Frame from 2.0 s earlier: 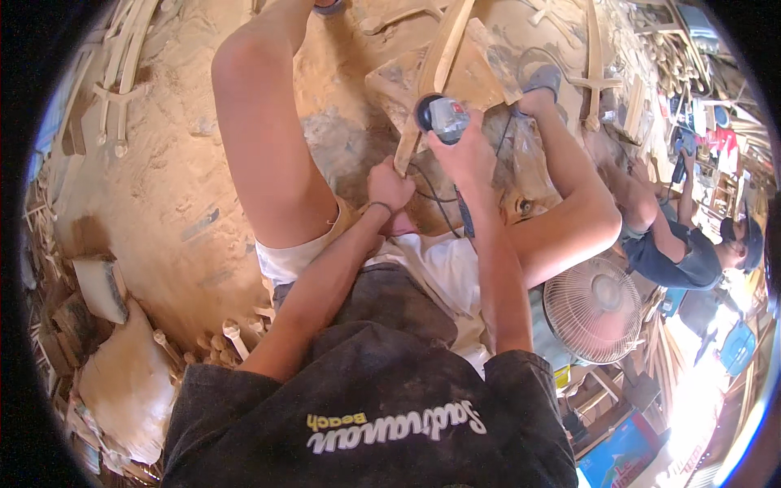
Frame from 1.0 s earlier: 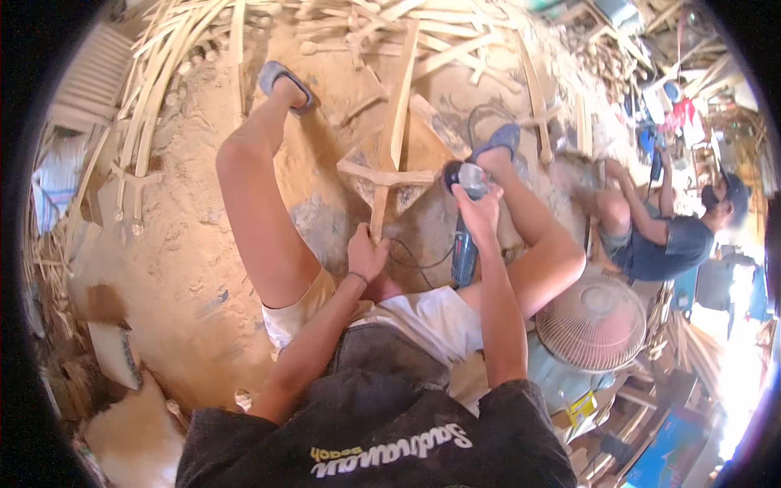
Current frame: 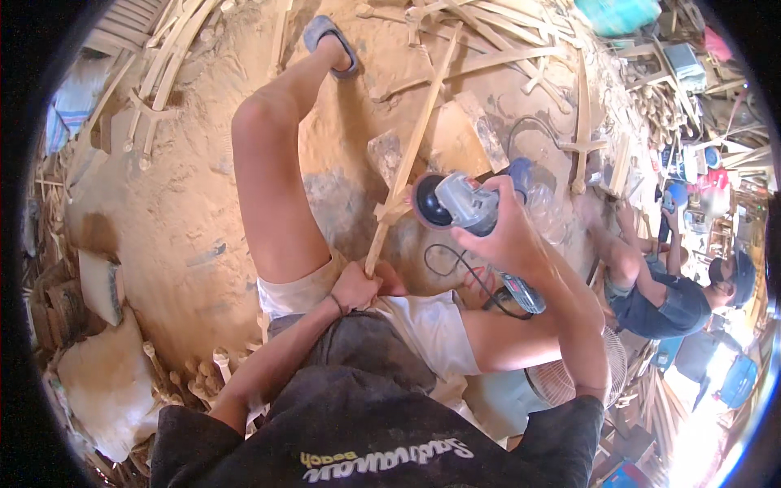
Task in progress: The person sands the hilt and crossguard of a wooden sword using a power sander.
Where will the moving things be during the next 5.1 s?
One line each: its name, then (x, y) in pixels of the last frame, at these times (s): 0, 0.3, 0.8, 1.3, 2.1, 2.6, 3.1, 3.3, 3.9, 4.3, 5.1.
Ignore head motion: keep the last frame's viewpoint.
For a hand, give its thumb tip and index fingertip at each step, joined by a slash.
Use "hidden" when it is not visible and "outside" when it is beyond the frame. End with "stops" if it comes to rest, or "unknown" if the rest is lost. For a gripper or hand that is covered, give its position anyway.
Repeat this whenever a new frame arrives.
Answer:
wooden sword with crossguard: (405, 168) (407, 170) (405, 170) (402, 174) (402, 166) (403, 168) (384, 177) (382, 182) (383, 179) (383, 175) (371, 126)
angle grinder with sanding disc: (478, 220) (455, 226) (473, 213) (459, 223) (444, 218) (521, 202) (481, 213) (449, 219) (463, 211) (457, 210) (588, 216)
left hand: (379, 279)/(376, 283) (380, 280)/(382, 283) (377, 281)/(378, 281) (376, 279)/(378, 272) (370, 282)/(367, 284) (381, 277)/(384, 268) (374, 279)/(366, 289) (372, 283)/(367, 291) (368, 284)/(368, 294) (368, 283)/(364, 292) (281, 225)/(248, 188)
right hand: (460, 230)/(489, 185) (440, 244)/(471, 201) (455, 225)/(488, 189) (449, 236)/(482, 199) (439, 238)/(470, 201) (500, 207)/(542, 181) (462, 225)/(495, 186) (436, 238)/(464, 197) (445, 223)/(476, 188) (443, 226)/(472, 190) (616, 180)/(604, 170)

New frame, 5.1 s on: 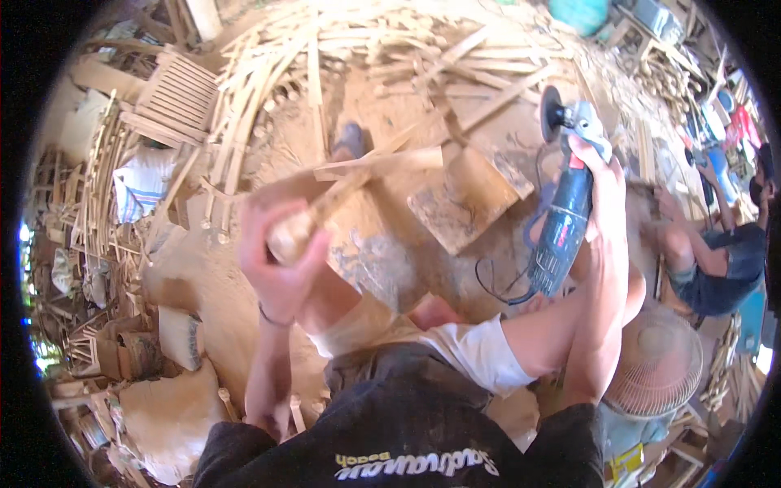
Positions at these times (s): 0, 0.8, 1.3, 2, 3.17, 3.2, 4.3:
wooden sword with crossguard: (366, 163) (327, 54) (315, 90) (361, 107) (377, 101) (379, 100) (391, 102)
angle grinder with sanding disc: (574, 185) (517, 117) (489, 112) (443, 121) (442, 110) stops
left hand: (322, 232)/(299, 207) (252, 78)/(270, 49) (293, 104)/(304, 85) (337, 123)/(347, 109) (349, 120)/(359, 107) (349, 119)/(359, 105) (339, 121)/(352, 104)
right hand: (573, 139)/(575, 142) (494, 97)/(539, 81) (454, 106)/(510, 73) (423, 141)/(460, 93) (424, 129)/(463, 91) (429, 127)/(469, 91) (423, 127)/(463, 87)

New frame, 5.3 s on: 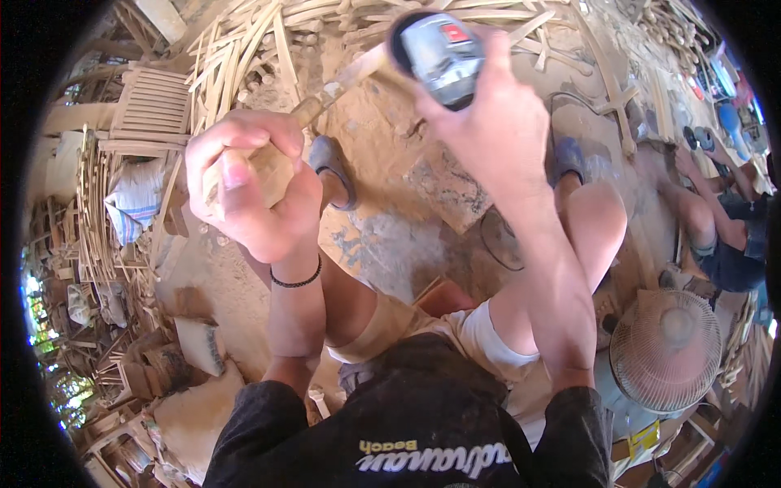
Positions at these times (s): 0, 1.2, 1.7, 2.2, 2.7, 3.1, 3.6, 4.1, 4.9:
wooden sword with crossguard: (312, 107) (289, 112) (307, 107) (317, 106) (327, 110) (330, 108) (323, 104) (317, 106) (296, 111)
angle grinder with sanding disc: (447, 68) (408, 96) (391, 108) (402, 103) (391, 105) (401, 94) (420, 97) (430, 89) (411, 91)
left hand: (227, 172)/(247, 134) (266, 154)/(238, 144) (281, 140)/(259, 137) (277, 138)/(269, 130) (300, 153)/(272, 146) (297, 159)/(277, 150) (267, 148)/(254, 142) (256, 151)/(244, 143) (248, 160)/(251, 149)
right hand: (422, 91)/(474, 40) (384, 120)/(428, 52) (377, 136)/(414, 70) (385, 133)/(423, 69) (376, 135)/(411, 71) (381, 126)/(422, 65) (401, 126)/(442, 68) (416, 116)/(462, 65) (389, 116)/(436, 56)

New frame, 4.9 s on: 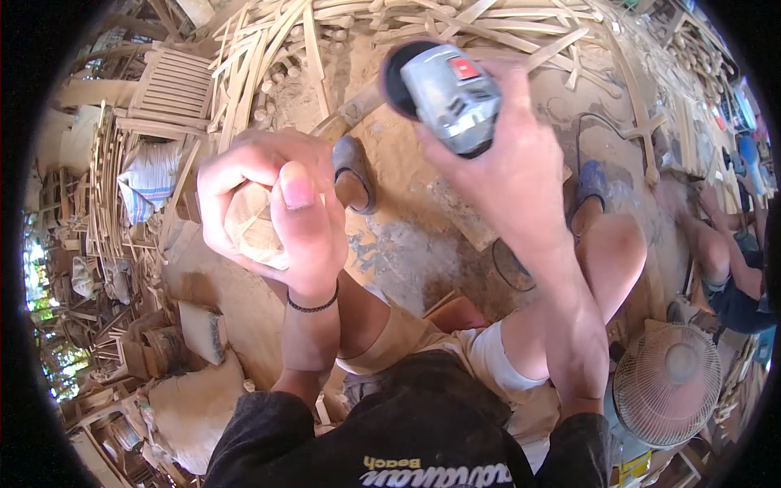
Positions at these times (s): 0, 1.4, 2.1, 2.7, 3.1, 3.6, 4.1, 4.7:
wooden sword with crossguard: (334, 126) (353, 111) (392, 107) (403, 103) (345, 86) (359, 102) (336, 104) (372, 102)
angle grinder with sanding disc: (454, 107) (409, 123) (426, 132) (416, 123) (496, 105) (421, 124) (383, 126) (391, 114)
left hand: (275, 180)/(278, 165) (206, 240)/(266, 117) (243, 223)/(287, 109) (244, 222)/(285, 113) (258, 186)/(208, 119) (267, 276)/(231, 141) (264, 274)/(238, 136) (361, 275)/(298, 136)
right hand: (428, 132)/(483, 72) (405, 168)/(441, 82) (422, 181)/(460, 96) (418, 171)/(454, 94) (469, 133)/(524, 69) (412, 168)/(456, 85) (386, 169)/(413, 89) (396, 155)/(427, 93)

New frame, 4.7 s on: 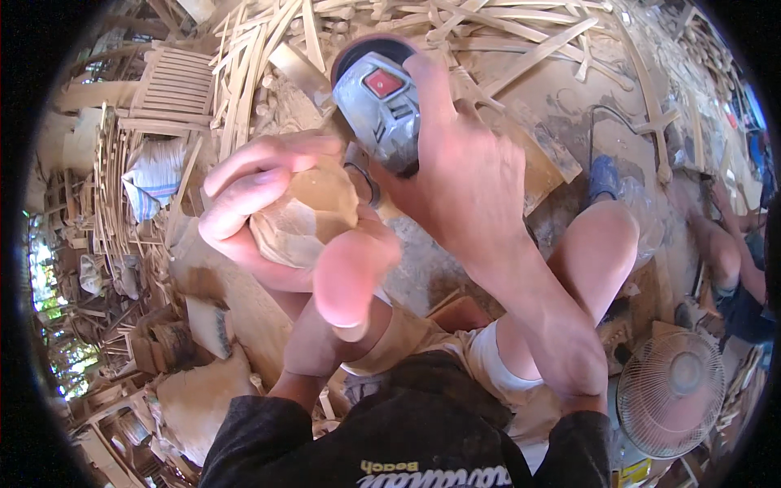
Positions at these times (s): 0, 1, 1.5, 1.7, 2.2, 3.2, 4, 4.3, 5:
wooden sword with crossguard: (330, 120) (346, 118) (315, 163) (400, 166) (450, 170) (341, 202) (342, 216) (339, 214) (336, 212)
angle grinder with sanding disc: (381, 115) (415, 133) (594, 170) (619, 189) (644, 222) (516, 246) (455, 243) (485, 243) (461, 240)
left hand: (328, 317)/(266, 155) (319, 190)/(255, 181) (297, 258)/(297, 229) (427, 260)/(433, 245) (430, 176)/(420, 178) (294, 172)/(310, 184) (286, 186)/(306, 197) stops
right hand: (389, 158)/(420, 90) (417, 177)/(450, 102) (556, 162)/(625, 118) (582, 170)/(651, 134) (616, 202)/(674, 180) (495, 237)/(545, 214) (434, 243)/(474, 210) (464, 237)/(501, 213) (441, 241)/(483, 212)

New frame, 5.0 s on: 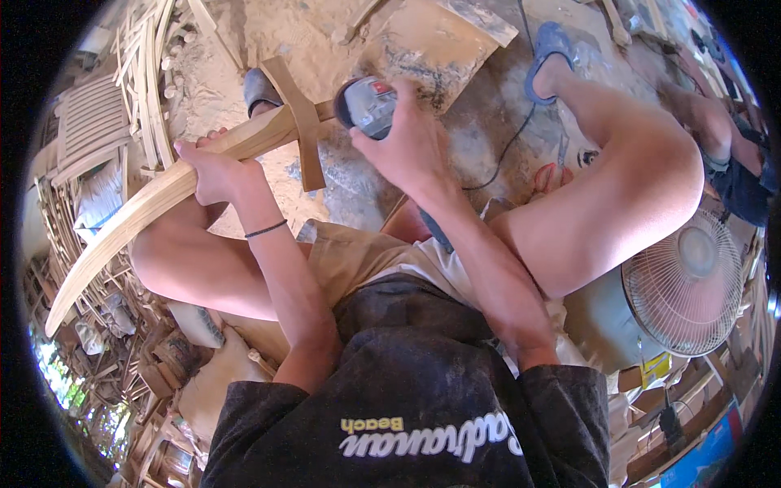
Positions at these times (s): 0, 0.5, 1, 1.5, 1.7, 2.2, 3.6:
wooden sword with crossguard: (232, 146) (233, 143) (234, 139) (225, 123) (225, 124) (230, 124) (247, 119)
angle grinder with sanding disc: (381, 127) (404, 121) (399, 121) (400, 119) (388, 120) (405, 124) (393, 120)
left hand: (181, 142)/(201, 147) (183, 136)/(200, 144) (186, 133)/(199, 143) (164, 120)/(180, 131) (168, 120)/(181, 133) (169, 125)/(180, 136) (178, 161)/(167, 149)
right hand: (356, 134)/(399, 89) (379, 125)/(419, 92) (375, 123)/(416, 87) (372, 115)/(419, 76) (361, 121)/(406, 80) (377, 121)/(421, 87) (371, 126)/(417, 89)

